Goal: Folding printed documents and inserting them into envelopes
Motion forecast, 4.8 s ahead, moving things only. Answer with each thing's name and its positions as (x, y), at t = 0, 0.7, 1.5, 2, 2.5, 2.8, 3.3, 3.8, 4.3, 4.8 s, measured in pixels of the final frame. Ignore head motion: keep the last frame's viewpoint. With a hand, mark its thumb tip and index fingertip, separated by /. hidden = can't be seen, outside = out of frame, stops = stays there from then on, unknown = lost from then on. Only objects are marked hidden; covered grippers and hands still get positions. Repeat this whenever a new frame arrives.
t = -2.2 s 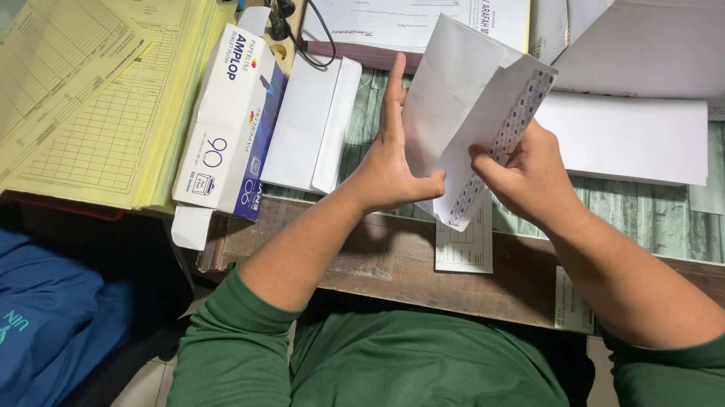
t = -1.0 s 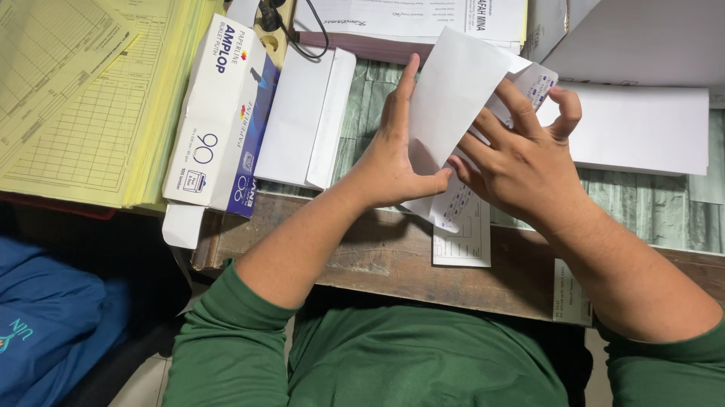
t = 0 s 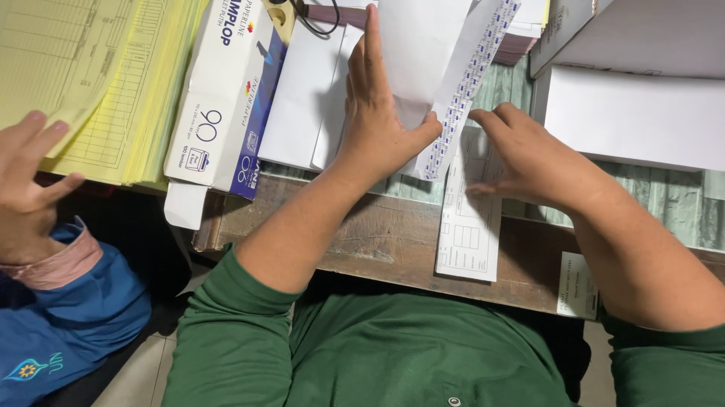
white envelope with patterned flap: (436, 68) (436, 69) (438, 72) (435, 69) (435, 71) (432, 69) (431, 68) (428, 67) (436, 69) (459, 64)
folded form with printed tables: (471, 203) (542, 109) (511, 118) (526, 93) (519, 91) (522, 84) (524, 82) (515, 85) (517, 89) (523, 80)
left hand: (433, 116)/(367, 14) (435, 120)/(374, 23) (438, 119)/(379, 23) (437, 119)/(378, 24) (443, 120)/(381, 23) (443, 118)/(379, 24) (442, 116)/(376, 23) (442, 116)/(377, 24) (449, 120)/(388, 22) (469, 137)/(401, 25)
right hand: (472, 199)/(471, 115) (601, 60)/(626, 10) (548, 81)/(602, 4) (577, 55)/(632, 0) (536, 77)/(569, 26) (513, 96)/(551, 33) (514, 97)/(557, 22) (503, 108)/(537, 28) (497, 111)/(521, 43) (497, 108)/(531, 65)

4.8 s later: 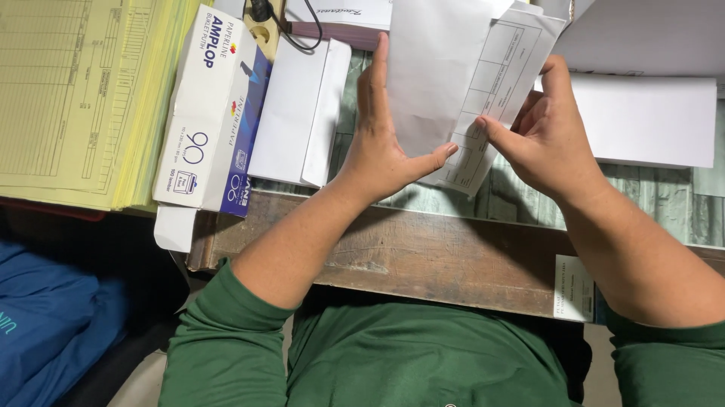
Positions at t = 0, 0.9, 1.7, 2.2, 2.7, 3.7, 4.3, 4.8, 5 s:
white envelope with patterned flap: (439, 77) (442, 121) (419, 126) (437, 134) (292, 126) (286, 103) stops
CV. Arafah Mina printed receipt sheet: (351, 11) (351, 11) (351, 11) (351, 11) (351, 11) (351, 11) (351, 11) outside outside
left hand: (455, 147)/(379, 41) (429, 121)/(412, 66) (414, 109)/(408, 82) (365, 96)/(405, 107) (466, 215)/(436, 228) (461, 218)/(437, 224) (461, 213)/(449, 218) (455, 209)/(445, 211) (454, 209)/(445, 209)
right hand: (481, 118)/(511, 74) (463, 130)/(461, 106) (470, 137)/(439, 115) (479, 109)/(473, 91) (348, 116)/(330, 109) (348, 133)/(328, 110) (387, 93)/(360, 65) (500, 39)/(470, 39) (509, 38)/(479, 29)

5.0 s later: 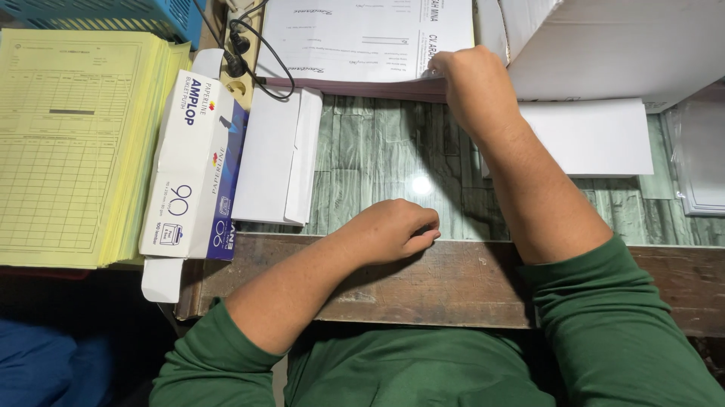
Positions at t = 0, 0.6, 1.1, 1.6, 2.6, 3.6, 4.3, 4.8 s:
CV. Arafah Mina printed receipt sheet: (365, 34) (361, 32) (428, 41) (432, 85) (440, 157) (419, 226) (398, 217) (399, 215)
left hand: (435, 234)/(427, 235) (435, 229)/(430, 231) (388, 147)/(375, 118) (341, 136)/(279, 66) (350, 130)/(328, 88) (403, 251)/(411, 189) (418, 252)/(410, 185) (433, 257)/(425, 163)
right hand: (465, 78)/(439, 72) (477, 45)/(451, 37) (515, 38)/(541, 1) unknown

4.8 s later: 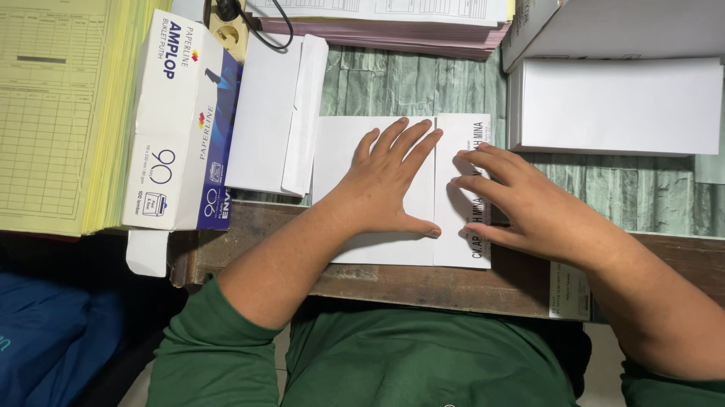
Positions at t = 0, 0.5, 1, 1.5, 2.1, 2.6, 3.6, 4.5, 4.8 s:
left hand: (440, 237)/(439, 131) (439, 232)/(437, 132) (437, 230)/(436, 135) (435, 229)/(434, 133) (435, 229)/(433, 133) (435, 225)/(438, 136) stops
right hand: (464, 233)/(452, 186) (456, 238)/(441, 188) (447, 239)/(435, 189) (456, 228)/(462, 153) (454, 231)/(463, 160) (463, 247)/(468, 176) (477, 261)/(473, 230) (445, 188)/(456, 141) (440, 185)/(454, 137)

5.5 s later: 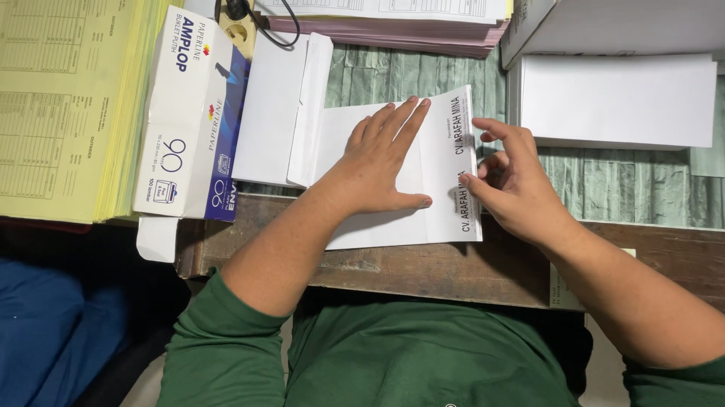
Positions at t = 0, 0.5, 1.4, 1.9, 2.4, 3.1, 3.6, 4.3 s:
CV. Arafah Mina printed receipt sheet: (402, 172) (424, 165) (458, 105) (469, 186) (474, 153) (440, 192) (430, 190) (426, 191)
left hand: (433, 207)/(425, 105) (445, 173)/(408, 62) (387, 98)/(315, 31) (221, 103)/(357, 73) (438, 207)/(459, 146) (422, 175)/(439, 149) (436, 200)/(439, 151) (442, 252)/(443, 138)
right hand: (466, 179)/(476, 121) (486, 160)/(484, 132) (569, 117)/(589, 96) (582, 159)/(579, 166) (540, 180)/(535, 173) (468, 209)/(446, 187) (462, 207)/(444, 189) (455, 220)/(458, 154)

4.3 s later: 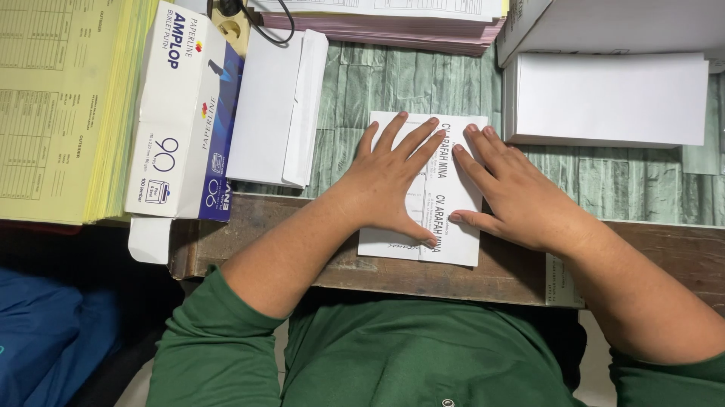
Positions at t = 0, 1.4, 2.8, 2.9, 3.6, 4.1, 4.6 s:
CV. Arafah Mina printed receipt sheet: (423, 188) (416, 184) (404, 173) (405, 173) (402, 177) (401, 173) (492, 72)
left hand: (439, 249)/(440, 134) (432, 237)/(432, 129) (408, 241)/(419, 115) (408, 241)/(419, 115) (404, 247)/(419, 115) (405, 246)/(427, 112) (425, 160)/(372, 39)
right hand: (453, 216)/(455, 150) (451, 224)/(464, 151) (475, 248)/(451, 215) (476, 249)/(451, 215) (458, 206)/(449, 181) (453, 180)/(480, 105) (511, 147)/(531, 123)

